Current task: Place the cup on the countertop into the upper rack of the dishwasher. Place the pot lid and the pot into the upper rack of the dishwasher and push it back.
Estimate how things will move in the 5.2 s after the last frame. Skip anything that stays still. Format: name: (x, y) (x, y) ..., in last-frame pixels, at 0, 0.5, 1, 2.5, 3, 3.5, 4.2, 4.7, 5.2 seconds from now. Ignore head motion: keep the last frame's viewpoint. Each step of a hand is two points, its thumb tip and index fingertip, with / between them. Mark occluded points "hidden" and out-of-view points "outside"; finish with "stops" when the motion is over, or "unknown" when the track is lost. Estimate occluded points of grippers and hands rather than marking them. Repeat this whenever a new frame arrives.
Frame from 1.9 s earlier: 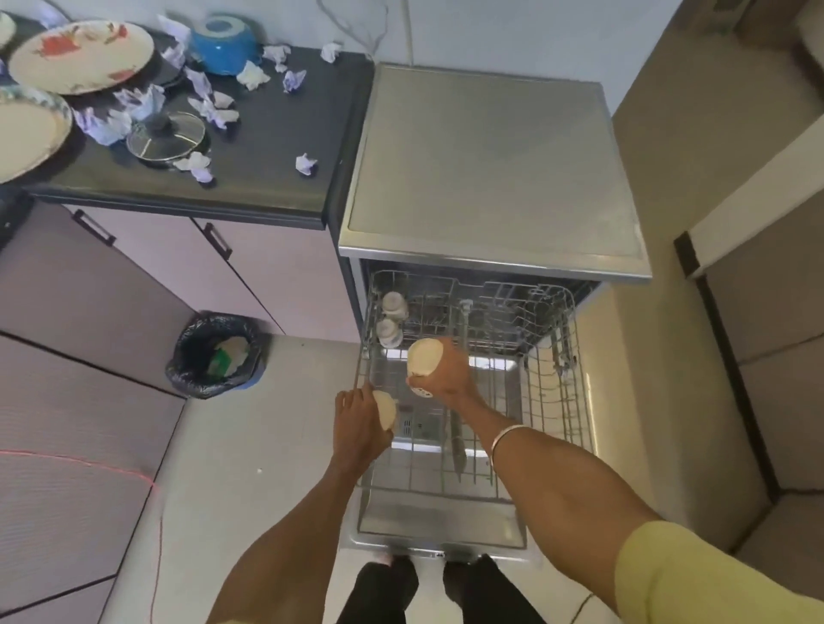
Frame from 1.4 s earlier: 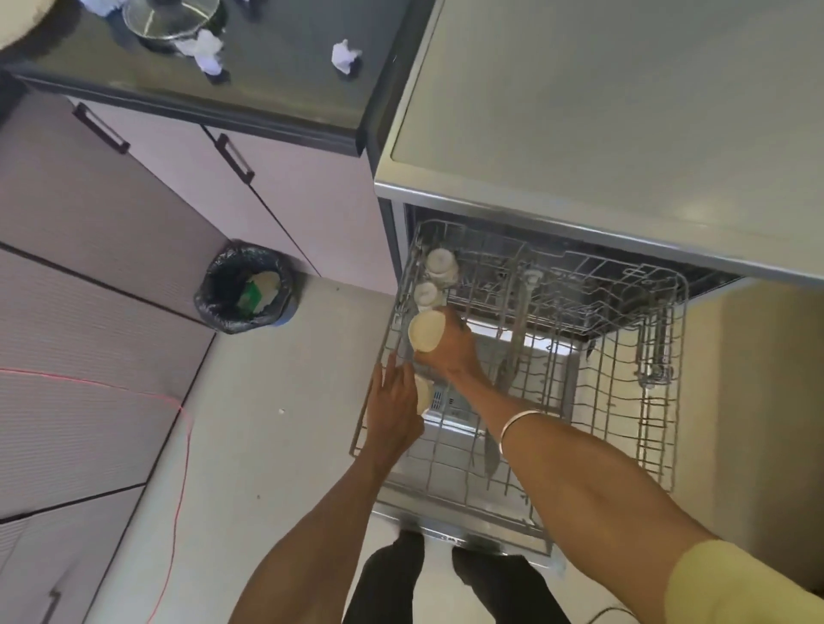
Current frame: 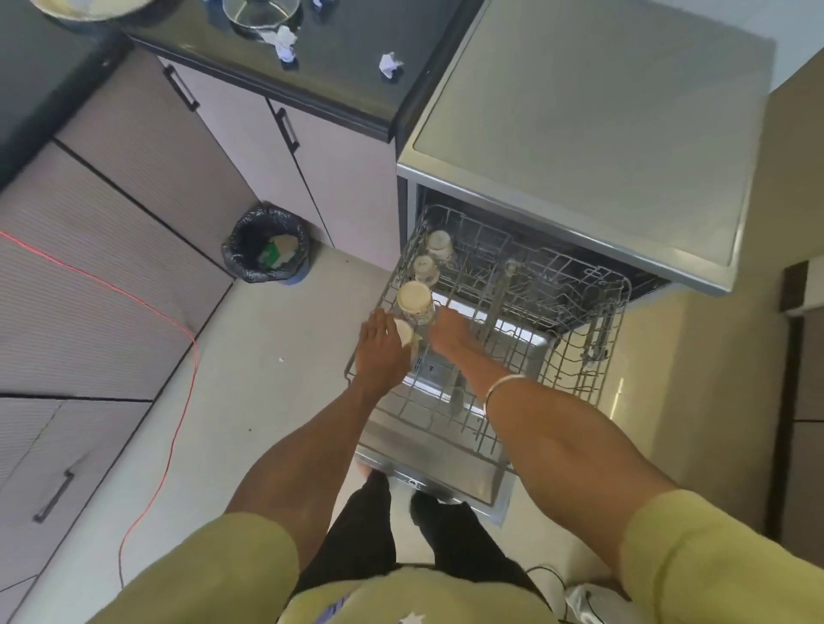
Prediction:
glass pot lid with black knob: (261, 8) (261, 8) (261, 8) (261, 8) (261, 8) (265, 2) outside outside outside
left hand: (410, 343)/(384, 313) (343, 338)/(322, 314) (193, 336)/(187, 318) outside outside outside outside outside outside
right hand: (423, 326)/(433, 323) (400, 341)/(408, 336) (273, 342)/(287, 327) (285, 44)/(285, 34) outside outside outside outside outside

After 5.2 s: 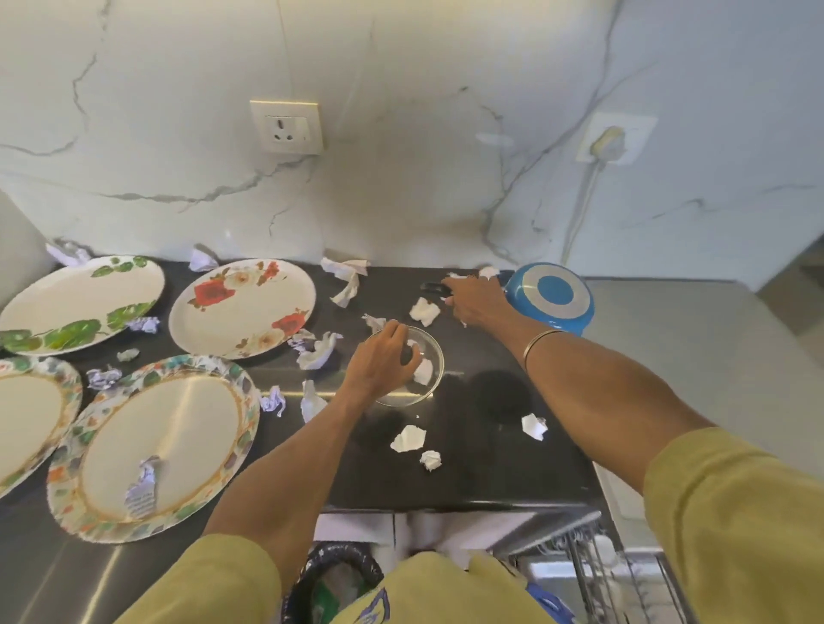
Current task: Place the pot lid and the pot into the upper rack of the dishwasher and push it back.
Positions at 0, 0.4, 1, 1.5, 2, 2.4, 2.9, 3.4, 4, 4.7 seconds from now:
glass pot lid with black knob: (404, 365) (495, 415) outside outside outside outside outside outside outside outside
blue pot with black handle: (550, 300) (703, 424) outside outside outside outside outside outside outside outside
left hand: (415, 346)/(401, 343) (512, 397)/(495, 393) outside/(622, 609) outside outside outside outside outside outside outside
right hand: (452, 298)/(448, 287) (586, 360)/(590, 355) (756, 583)/(754, 569) outside outside outside outside outside outside outside

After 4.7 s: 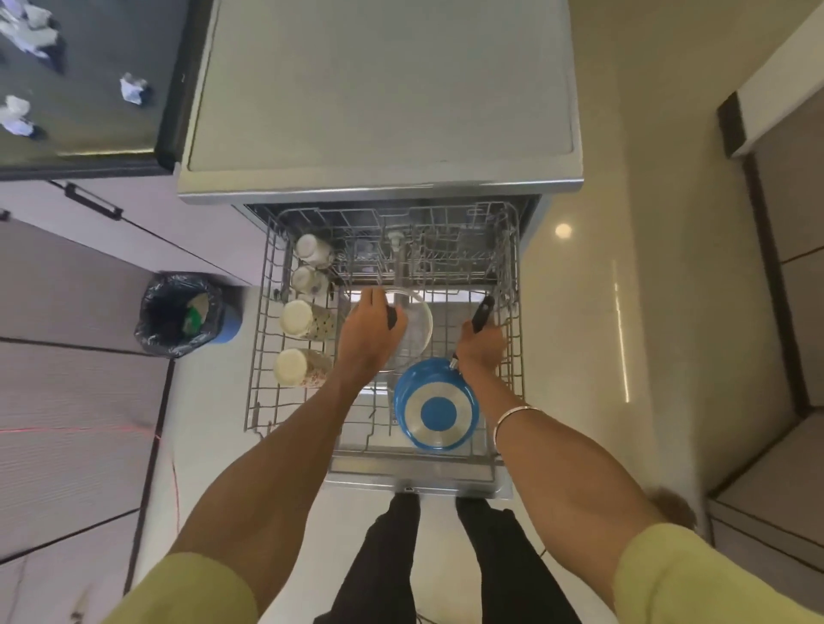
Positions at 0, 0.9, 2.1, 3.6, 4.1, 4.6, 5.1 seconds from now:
glass pot lid with black knob: (393, 327) (392, 320) (429, 278) (416, 288) stops
blue pot with black handle: (436, 405) (417, 393) (407, 392) (398, 397) stops
left hand: (399, 309)/(384, 307) (400, 303)/(387, 301) (440, 270)/(433, 262) (391, 333)/(390, 310) (360, 375)/(355, 346) (368, 459)/(362, 423) (336, 473)/(333, 436)
right hand: (470, 324)/(473, 329) (466, 329)/(475, 328) (463, 344)/(492, 325) (433, 342)/(442, 323) (415, 384)/(419, 362) (423, 454)/(424, 431) (399, 477)/(401, 449)

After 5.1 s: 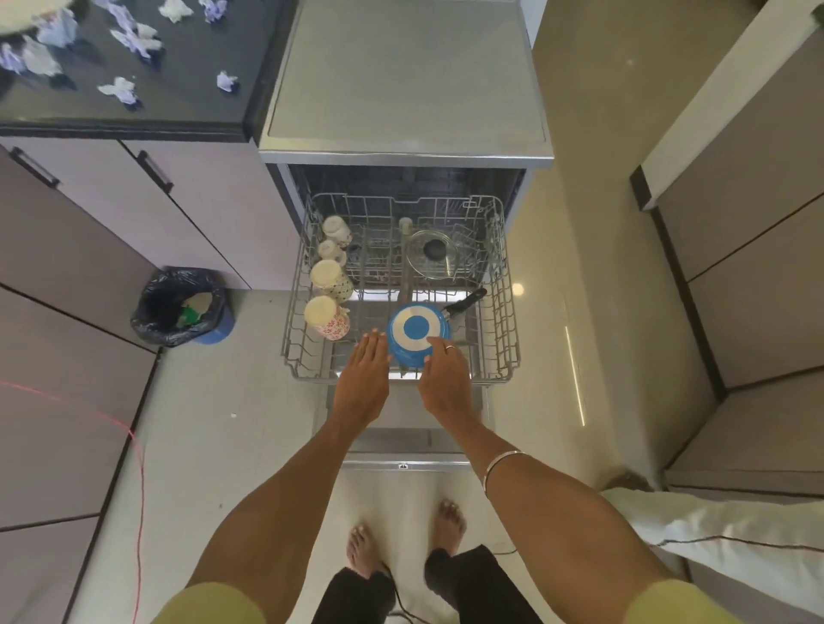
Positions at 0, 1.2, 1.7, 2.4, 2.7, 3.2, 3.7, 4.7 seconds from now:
left hand: (377, 361)/(376, 329) (393, 355)/(385, 338) (392, 336)/(390, 320) (390, 298)/(383, 278) (394, 284)/(387, 263) (396, 244)/(384, 224) (400, 228)/(388, 208) (398, 212)/(384, 189)
right hand: (431, 358)/(431, 339) (416, 356)/(414, 337) (418, 340)/(419, 319) (416, 299)/(418, 278) (418, 283)/(421, 263) (414, 243)/(418, 224) (415, 225)/(419, 207) (413, 208)/(411, 187)

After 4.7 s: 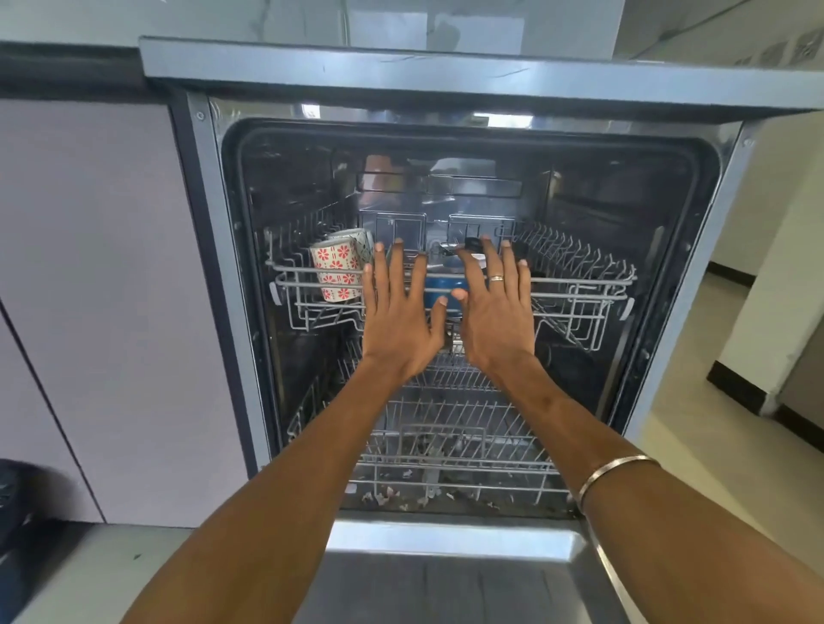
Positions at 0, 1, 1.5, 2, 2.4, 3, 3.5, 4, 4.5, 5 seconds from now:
lower wire dishwasher rack: (435, 425) (435, 425) (439, 424) (440, 433) (439, 454) (441, 535) (446, 618) outside outside outside
left hand: (440, 296)/(414, 252) (407, 438)/(416, 410) (424, 426)/(422, 434) (419, 460)/(427, 464) (410, 514)/(431, 528) outside outside outside unknown
right hand: (469, 296)/(469, 243) (474, 456)/(470, 415) (465, 438)/(470, 437) (475, 465)/(470, 457) (491, 520)/(479, 503) outside outside outside unknown

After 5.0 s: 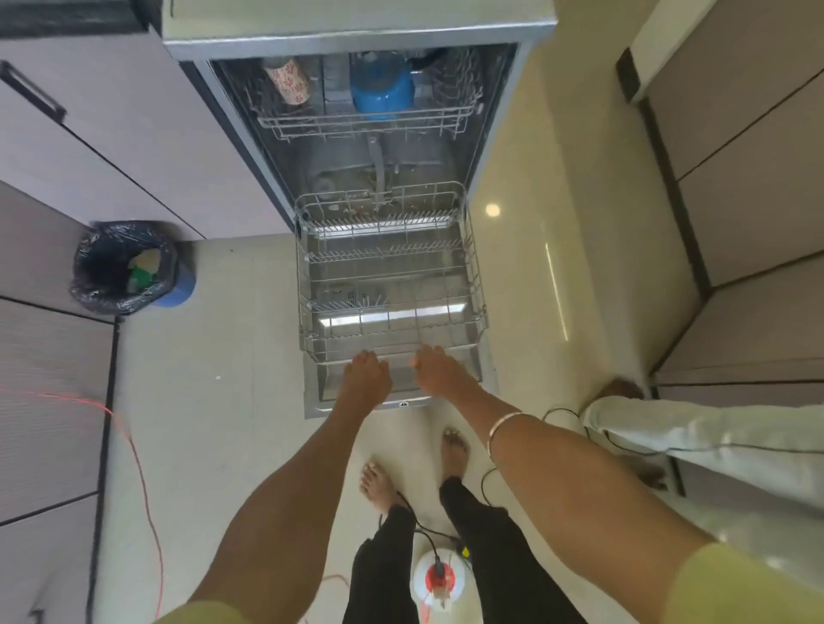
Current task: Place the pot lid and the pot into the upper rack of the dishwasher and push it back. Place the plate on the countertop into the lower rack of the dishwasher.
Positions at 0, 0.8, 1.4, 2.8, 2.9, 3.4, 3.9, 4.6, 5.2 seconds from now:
left hand: (381, 361)/(370, 363) (385, 375)/(377, 372) (278, 380)/(277, 371) outside outside outside outside outside outside
right hand: (420, 363)/(421, 353) (426, 375)/(424, 371) (344, 360)/(344, 350) outside outside outside outside outside outside

